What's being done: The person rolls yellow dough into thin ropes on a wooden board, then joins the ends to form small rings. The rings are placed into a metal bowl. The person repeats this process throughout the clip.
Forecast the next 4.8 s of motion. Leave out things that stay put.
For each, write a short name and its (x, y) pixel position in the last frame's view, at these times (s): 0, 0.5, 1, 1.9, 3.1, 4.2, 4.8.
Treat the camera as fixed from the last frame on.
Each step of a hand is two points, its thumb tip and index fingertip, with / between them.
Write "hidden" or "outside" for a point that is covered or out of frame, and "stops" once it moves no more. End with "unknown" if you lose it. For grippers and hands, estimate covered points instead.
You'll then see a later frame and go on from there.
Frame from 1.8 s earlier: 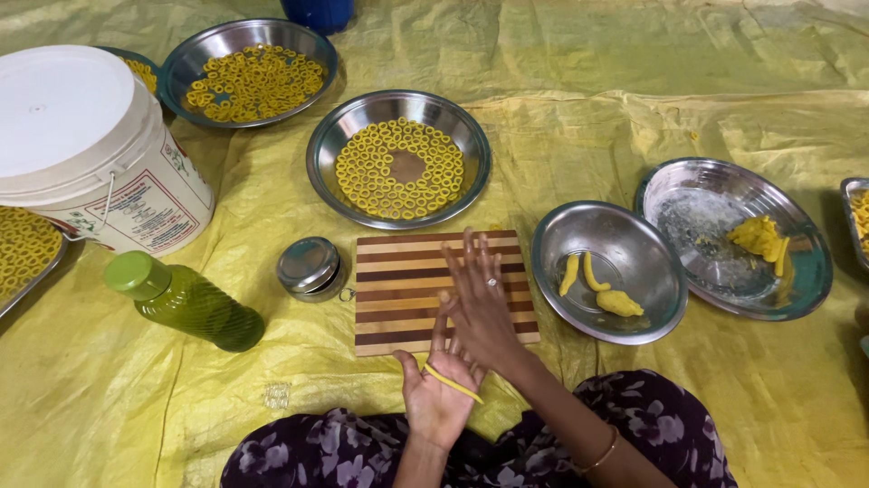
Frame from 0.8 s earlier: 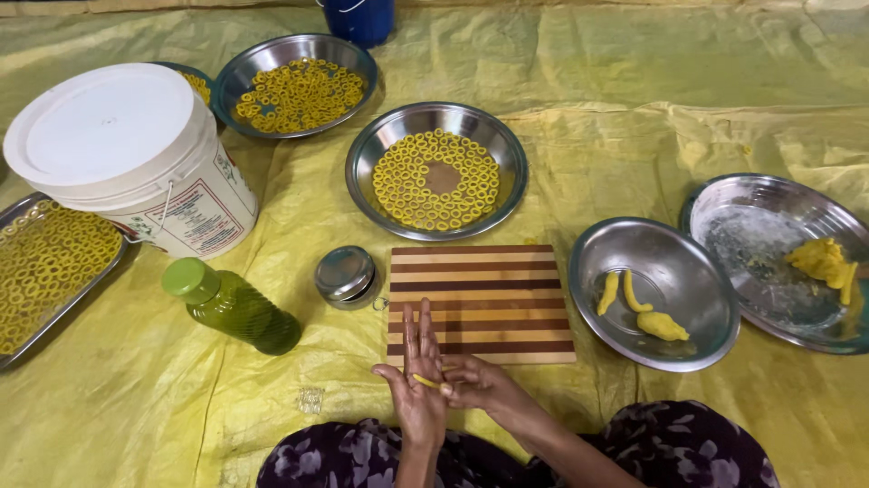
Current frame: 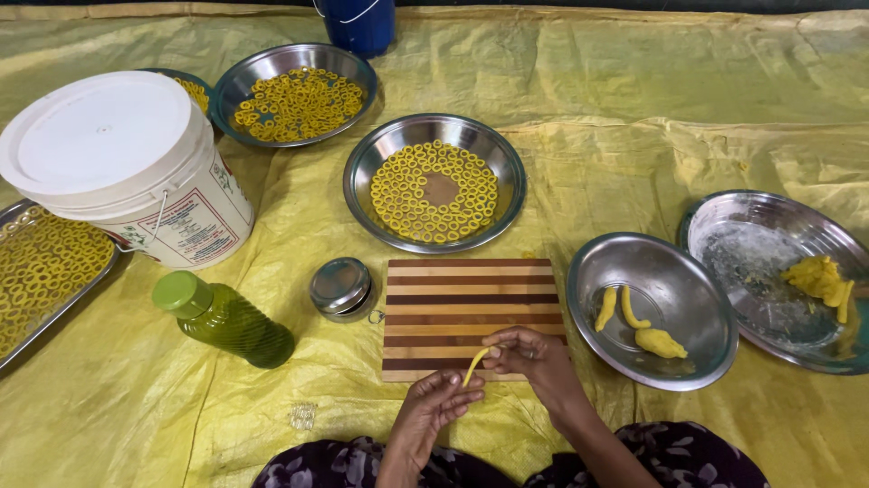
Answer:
yellow dough rope shaped into a ring: (475, 362) (475, 360) (469, 369) (476, 367) (454, 372) stops
left hand: (455, 376)/(465, 377) (463, 385)/(467, 378) (463, 376)/(467, 368) (469, 379)/(472, 368) (451, 374)/(452, 375) (442, 365)/(458, 361) (441, 367)/(450, 366)
right hand: (497, 355)/(488, 344) (491, 366)/(488, 354) (482, 379)/(486, 372) (487, 374)/(488, 363) (495, 370)/(493, 358) (475, 368)/(470, 371) (473, 374)/(469, 370)

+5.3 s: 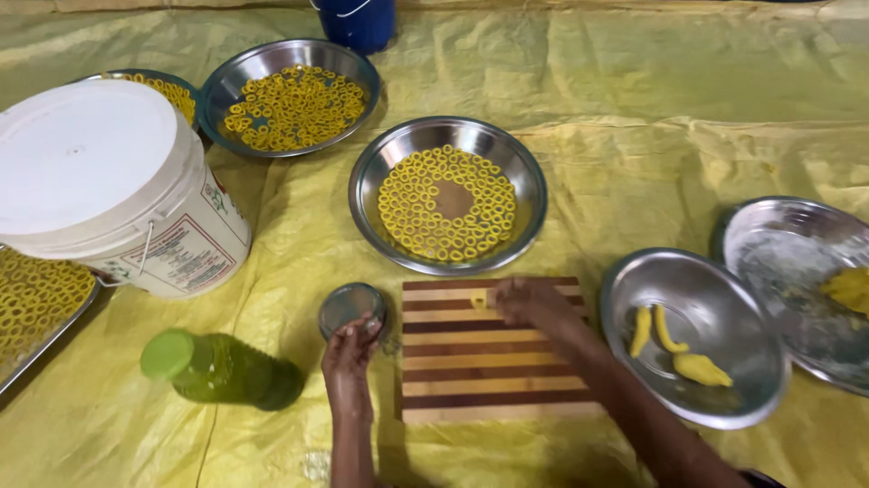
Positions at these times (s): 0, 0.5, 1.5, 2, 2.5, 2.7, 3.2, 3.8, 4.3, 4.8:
yellow dough rope shaped into a ring: (479, 301) (470, 156) (456, 164) hidden hidden hidden hidden hidden hidden hidden
yellow dough piece rolled into a rope: hidden hidden hidden hidden (450, 371) (451, 423) (415, 467) (454, 478) (505, 464) (506, 462)
left hand: (350, 323)/(359, 316) (312, 334)/(324, 319) (321, 320)/(331, 308) (322, 316)/(331, 304) (433, 377)/(438, 362) (438, 433)/(439, 416) (409, 479)/(409, 466) outside/(450, 482) (509, 478)/(505, 448) (507, 473)/(510, 446)
right hand: (497, 302)/(495, 301) (467, 160)/(468, 160) (456, 162)/(454, 155) (442, 178)/(433, 182) (455, 379)/(454, 365) (455, 421)/(451, 409) (505, 395)/(504, 393) (584, 367)/(601, 363) (653, 358)/(659, 356) (660, 345)/(662, 345)

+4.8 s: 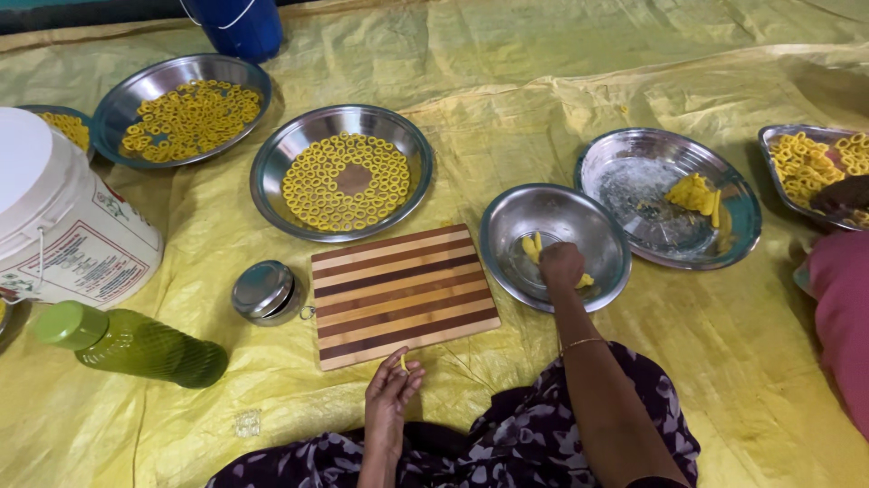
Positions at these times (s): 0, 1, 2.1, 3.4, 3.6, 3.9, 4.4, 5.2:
yellow dough piece rolled into a rope: (403, 363) (411, 359) (387, 391) (416, 393) (421, 393) hidden hidden hidden
left hand: (404, 372)/(407, 350) (399, 360)/(413, 351) (370, 360)/(384, 336) (357, 391)/(392, 340) (364, 382)/(411, 350) (372, 378)/(405, 342) (351, 390)/(382, 343) (362, 379)/(410, 341)
right hand: (547, 254)/(550, 254) (416, 355)/(414, 349) (394, 392)/(392, 389) (348, 388)/(346, 330) (356, 347)/(364, 289) (351, 370)/(358, 320) (351, 372)/(358, 318) (361, 359)/(376, 304)

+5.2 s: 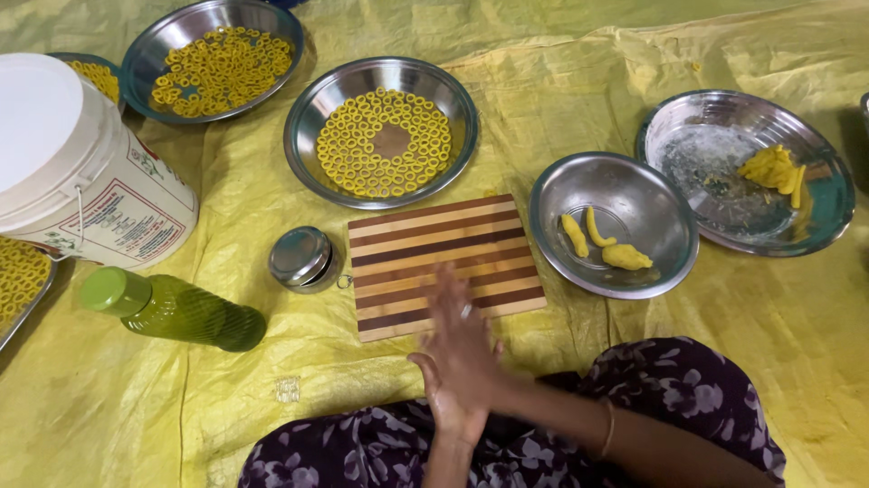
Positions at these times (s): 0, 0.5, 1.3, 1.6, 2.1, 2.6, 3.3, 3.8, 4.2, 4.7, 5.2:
left hand: (406, 358)/(454, 320) (396, 365)/(446, 326) (399, 362)/(437, 322) (397, 364)/(433, 321) (396, 353)/(451, 311) (399, 356)/(451, 319) (396, 367)/(431, 318) (401, 353)/(445, 314) (388, 351)/(442, 311) (394, 358)/(430, 318) (392, 358)/(435, 314)
right hand: (411, 342)/(426, 284) (411, 330)/(417, 282) (404, 343)/(414, 292) (405, 337)/(414, 287) (426, 292)/(437, 242) (406, 322)/(411, 266) (393, 371)/(401, 315) (404, 348)/(404, 298) (410, 302)/(421, 250) (385, 361)/(378, 304) (380, 374)/(366, 318)

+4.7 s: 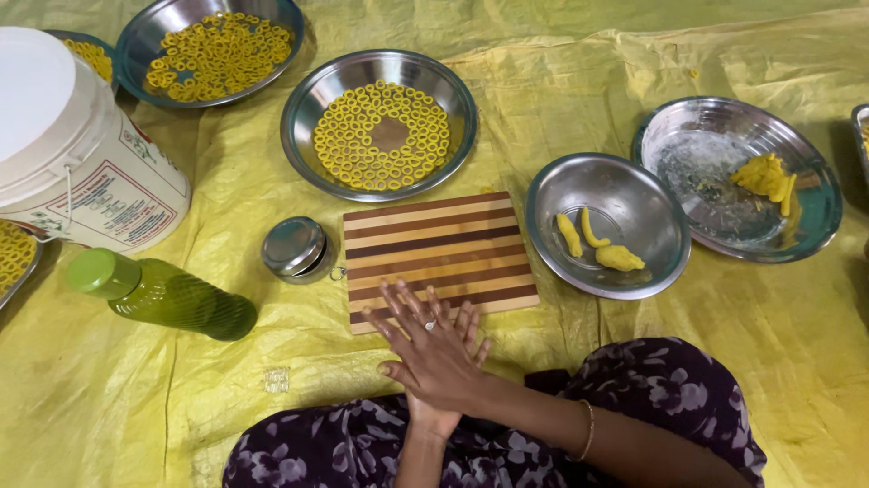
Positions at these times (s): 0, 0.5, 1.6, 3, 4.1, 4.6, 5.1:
right hand: (380, 353)/(375, 295) (374, 366)/(362, 309) (389, 358)/(389, 301) (384, 347)/(397, 301) (379, 361)/(387, 308) (393, 341)/(422, 300) (401, 341)/(426, 302)

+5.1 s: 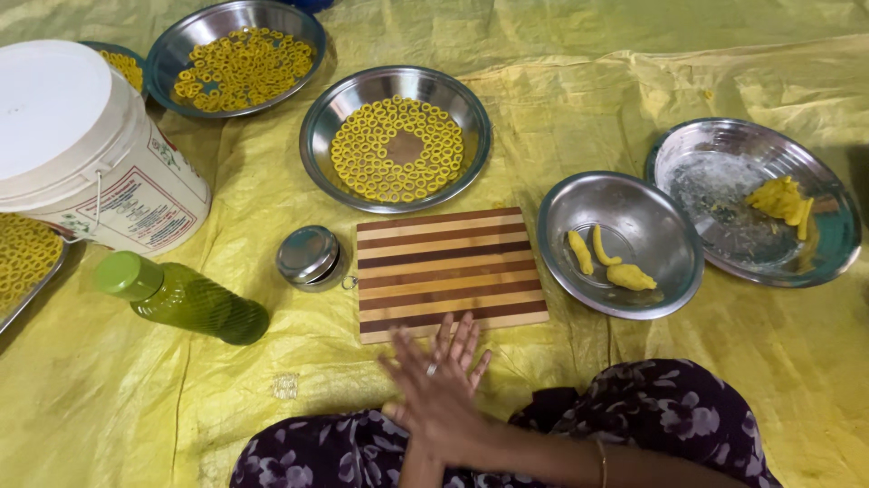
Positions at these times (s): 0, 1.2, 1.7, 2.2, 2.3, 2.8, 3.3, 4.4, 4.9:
yellow dough piece rolled into a rope: hidden (398, 347) (414, 335) (442, 317) (442, 315) (438, 335) (440, 339) (448, 332) (439, 335)
left hand: (397, 368)/(443, 317) (340, 355)/(381, 296) (365, 344)/(399, 300) (438, 350)/(446, 341) (438, 349)/(444, 342) (425, 344)/(430, 335) (434, 347)/(437, 339) (443, 345)/(441, 337) (434, 344)/(437, 333)
right hand: (409, 349)/(435, 312) (424, 333)/(417, 328) (437, 334)/(436, 324) (446, 316)/(441, 303) (449, 312)/(440, 299) (457, 328)/(453, 325) (453, 334)/(451, 332) (456, 330)/(452, 324) (470, 305)/(462, 305)

